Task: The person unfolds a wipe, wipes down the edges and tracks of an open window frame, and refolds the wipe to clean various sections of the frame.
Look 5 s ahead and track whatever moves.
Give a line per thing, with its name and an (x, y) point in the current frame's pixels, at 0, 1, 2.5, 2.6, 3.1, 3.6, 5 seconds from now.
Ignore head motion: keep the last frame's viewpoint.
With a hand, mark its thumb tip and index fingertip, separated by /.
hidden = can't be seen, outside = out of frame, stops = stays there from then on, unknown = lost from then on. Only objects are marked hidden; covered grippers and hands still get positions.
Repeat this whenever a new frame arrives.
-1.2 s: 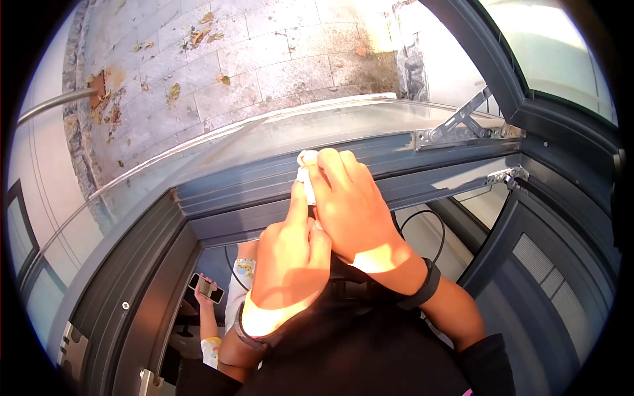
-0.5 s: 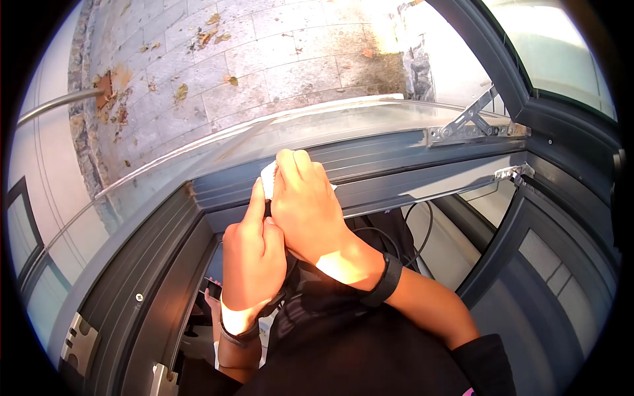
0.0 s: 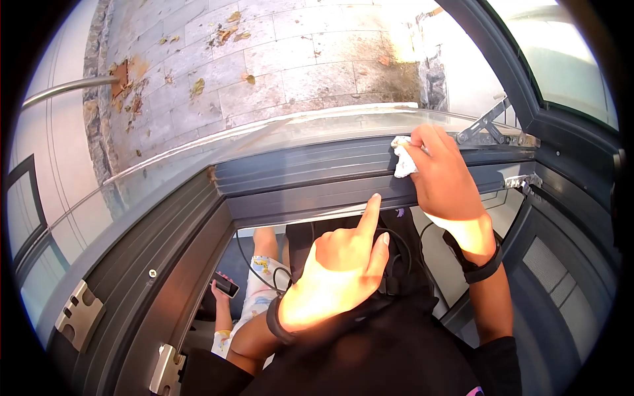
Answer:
crumpled white wipe: (403, 157) (314, 170) (269, 175) (245, 180) (238, 184) (223, 188) (223, 190)
small balled-up white wipe: hidden hidden (305, 245) (279, 247) (287, 252) (274, 258) (279, 256)
left hand: (376, 240)/(373, 200) (323, 252)/(329, 260) (325, 229)/(263, 181) (299, 227)/(239, 186) (297, 231)/(237, 200) (281, 233)/(226, 208) (290, 236)/(237, 199)
right hand: (411, 169)/(406, 154) (323, 181)/(322, 165) (280, 195)/(278, 174) (259, 198)/(260, 182) (256, 201)/(252, 182) (241, 205)/(240, 191) (227, 186)/(224, 177)

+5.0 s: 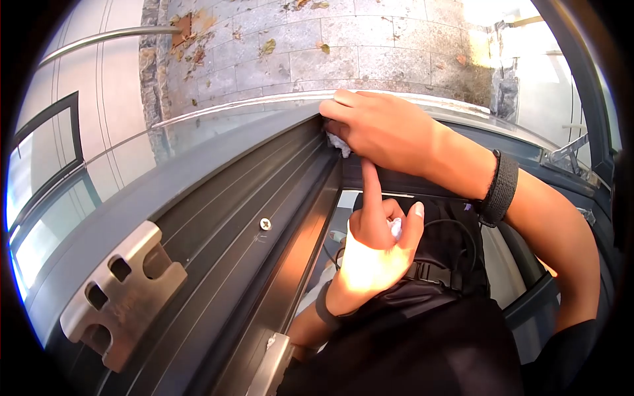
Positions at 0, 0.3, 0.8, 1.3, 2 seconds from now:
crumpled white wipe: (339, 143) (355, 138) (344, 133) (370, 137) (373, 140)
small balled-up white wipe: (396, 229) (390, 219) (398, 216) (415, 223) (411, 223)
left hand: (414, 209)/(360, 156) (413, 203)/(355, 147) (418, 199)/(376, 148) (434, 208)/(380, 141) (434, 214)/(378, 140)
right hand: (345, 139)/(343, 128) (369, 145)/(374, 142) (366, 146)/(367, 142) (388, 143)/(387, 135) (376, 142)/(383, 137)

